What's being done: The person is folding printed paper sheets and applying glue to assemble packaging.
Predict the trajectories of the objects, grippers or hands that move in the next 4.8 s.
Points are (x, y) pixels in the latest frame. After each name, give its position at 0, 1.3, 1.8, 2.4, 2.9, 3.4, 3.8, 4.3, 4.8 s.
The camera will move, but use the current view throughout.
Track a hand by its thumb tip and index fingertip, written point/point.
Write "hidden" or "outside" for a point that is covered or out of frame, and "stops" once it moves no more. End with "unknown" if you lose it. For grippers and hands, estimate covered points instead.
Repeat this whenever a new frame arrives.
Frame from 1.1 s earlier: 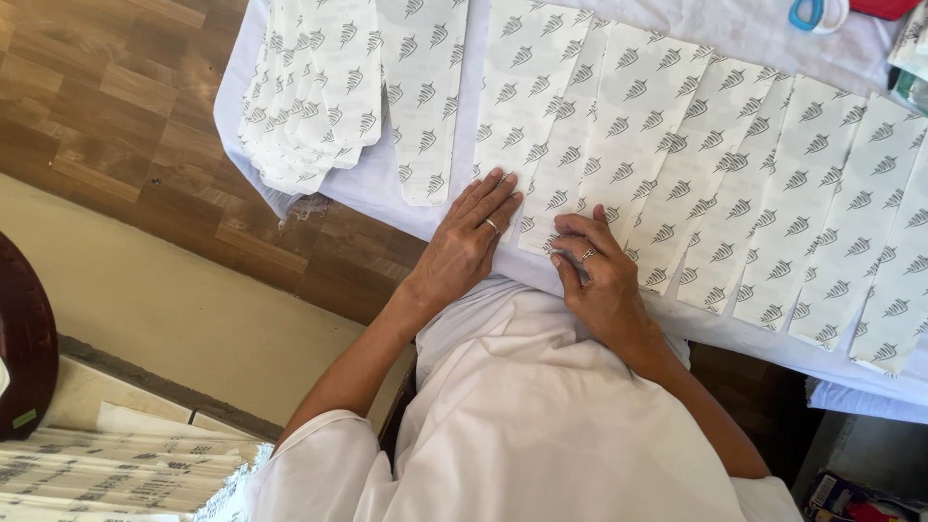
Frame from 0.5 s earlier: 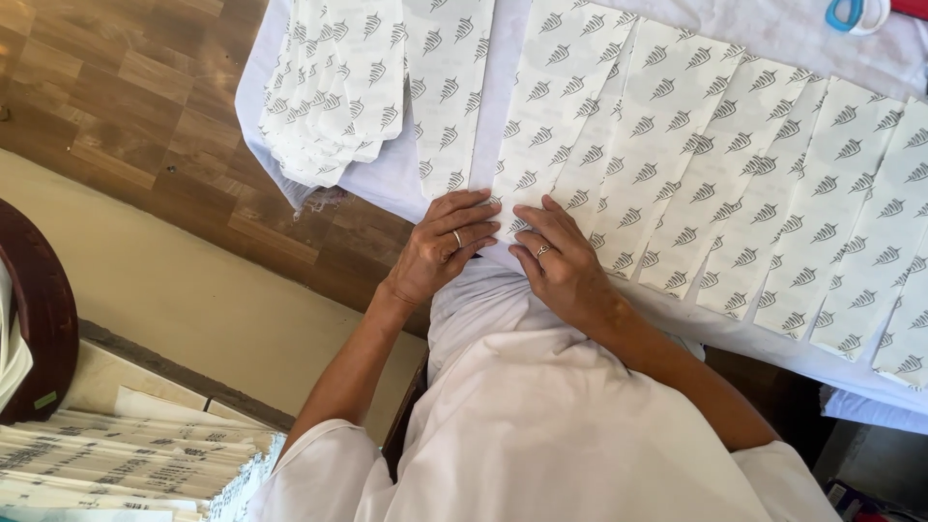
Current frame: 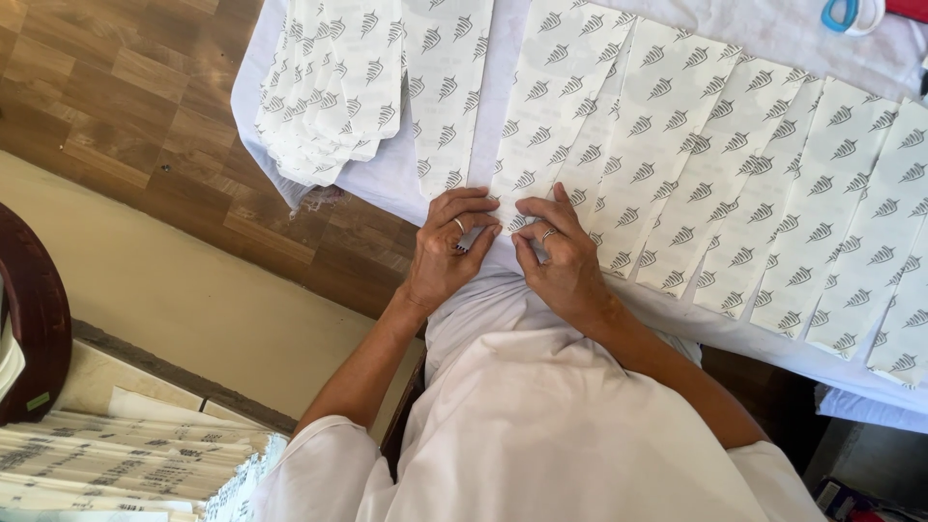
white printed paper sheet: (447, 84) (489, 98) (489, 105) (506, 104) stops
white printed paper sheet: (368, 61) (368, 61) (368, 61) (368, 61) (370, 10) (435, 23) (444, 57) (447, 68) (439, 70)
left hand: (502, 220)/(498, 220) (443, 210)/(445, 193) (442, 203)/(441, 199) (406, 121)/(357, 82) (384, 86)/(341, 35) (433, 128)/(428, 109) (410, 158)/(414, 136) (390, 188)/(392, 175) (394, 179)/(392, 176)
right hand: (514, 230)/(522, 230) (453, 218)/(459, 199) (454, 211)/(462, 208) (460, 210)/(453, 195) (465, 208)/(456, 195) (463, 210)/(454, 195) (465, 211)/(453, 196) (402, 195)/(409, 180) (406, 189)/(414, 186)

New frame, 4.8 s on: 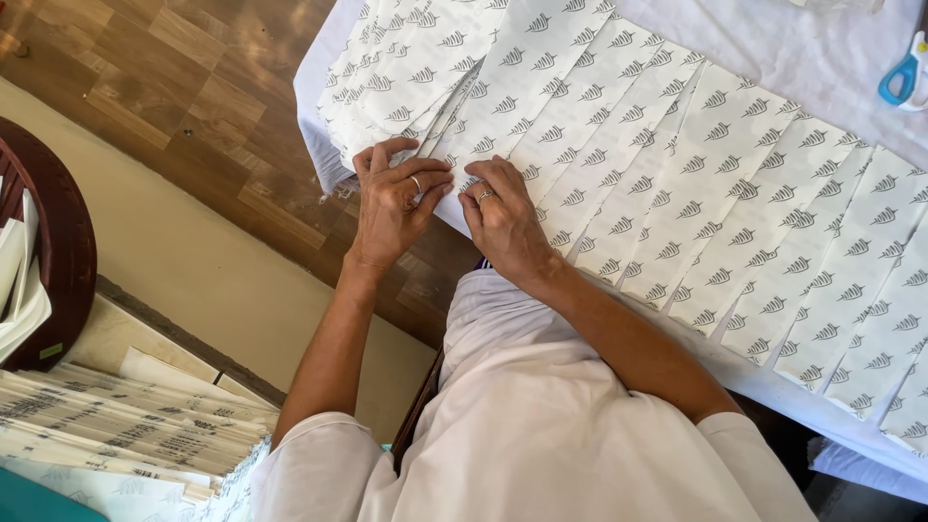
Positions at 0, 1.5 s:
white printed paper sheet: (523, 86) (669, 109)
left hand: (453, 184)/(450, 180) (710, 224)/(760, 242)
right hand: (461, 194)/(469, 193) outside

